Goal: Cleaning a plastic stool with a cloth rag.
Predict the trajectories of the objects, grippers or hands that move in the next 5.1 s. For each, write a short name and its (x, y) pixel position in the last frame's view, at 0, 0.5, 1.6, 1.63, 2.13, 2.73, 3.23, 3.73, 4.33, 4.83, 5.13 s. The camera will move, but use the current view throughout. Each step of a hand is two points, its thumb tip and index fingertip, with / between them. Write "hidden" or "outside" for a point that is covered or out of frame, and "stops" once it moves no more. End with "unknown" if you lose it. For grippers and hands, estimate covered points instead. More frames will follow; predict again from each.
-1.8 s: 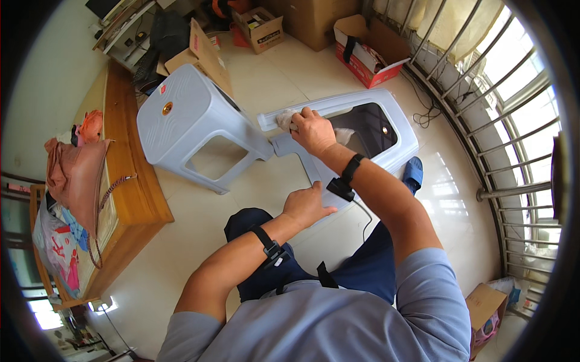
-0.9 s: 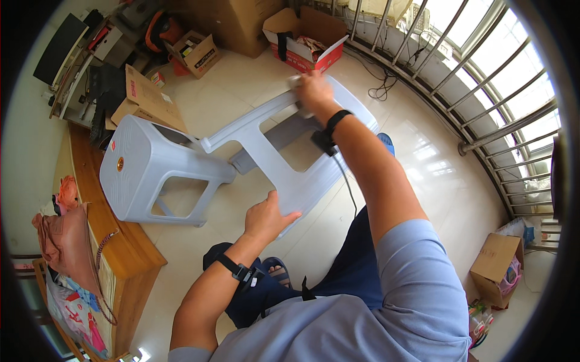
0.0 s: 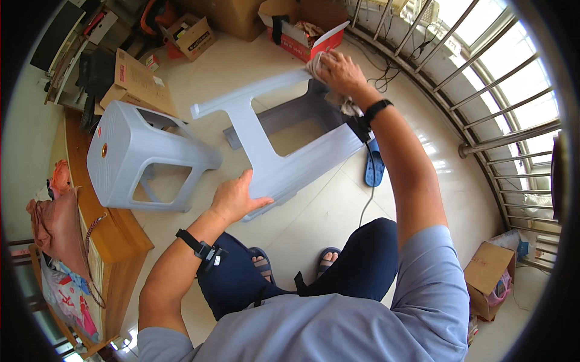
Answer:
light blue plastic stool: (283, 136) (293, 129) (300, 122) (300, 122) (306, 107) (304, 101) (303, 109) (298, 113) (299, 158) (303, 165) (298, 162)
grey cloth rag: (324, 74) (357, 107) (341, 106) (340, 105) (244, 149) (300, 123) (364, 94) (373, 84) (364, 85) (277, 116) (274, 133)
left hand: (270, 201)/(250, 176) (262, 188)/(247, 156) (247, 125)/(252, 122) (247, 124)/(252, 120) (222, 121)/(239, 123) (235, 119)/(245, 126) (237, 115)/(246, 121) (228, 144)/(242, 146) (195, 120)/(214, 129) (194, 128)/(218, 131) (201, 121)/(222, 127)
right hand: (321, 69)/(323, 57) (355, 101)/(361, 92) (336, 113)/(343, 105) (336, 111)/(344, 103) (260, 162)/(262, 145) (263, 165)/(267, 149) (353, 95)/(364, 91) (369, 85)/(381, 84) (369, 80)/(378, 77) (245, 141)/(238, 127) (263, 178)/(248, 168)

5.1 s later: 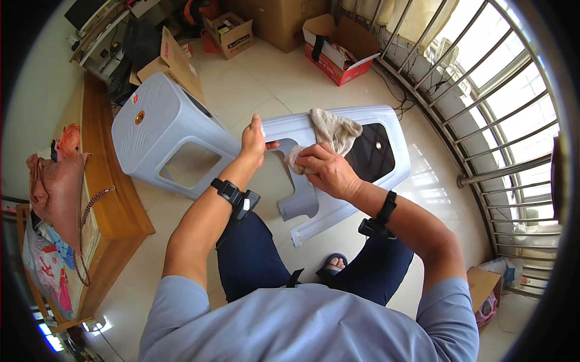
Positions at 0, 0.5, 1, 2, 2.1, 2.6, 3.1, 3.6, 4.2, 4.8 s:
light blue plastic stool: (340, 163) (332, 154) (323, 159) (324, 158) (319, 160) (333, 161) (338, 160) (382, 170) stops
grey cloth rag: (328, 134) (298, 128) (310, 120) (325, 123) (321, 123) (313, 149) (327, 187) (344, 136) (350, 117) (326, 174)
left hand: (256, 111)/(271, 121) (251, 119)/(264, 126) (262, 120)/(279, 132) (274, 119)/(285, 143) (271, 117)/(279, 139) (276, 111)/(281, 133) (269, 102)/(274, 121) (306, 156)/(297, 160) (317, 168)/(325, 171) (312, 147)/(326, 166)
right hand: (309, 171)/(300, 159) (302, 115)/(301, 112) (291, 141)/(282, 134) (287, 130)/(286, 128) (293, 127)/(291, 126) (309, 146)/(307, 141) (328, 190)/(328, 185) (352, 117)/(350, 113) (369, 102)/(364, 92) (336, 189)/(333, 171)

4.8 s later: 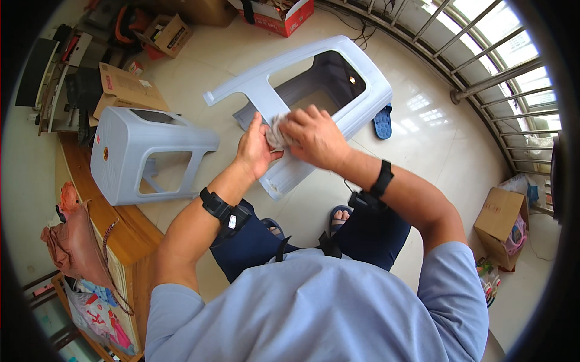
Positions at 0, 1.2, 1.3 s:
light blue plastic stool: (304, 104) (328, 97) (329, 91)
grey cloth rag: (278, 134) (321, 60) (328, 64)
left hand: (256, 112)/(282, 125) (271, 131)/(240, 125) (271, 128)/(240, 122)
right hand: (296, 146)/(283, 129) (329, 67)/(328, 56) (336, 74)/(334, 62)

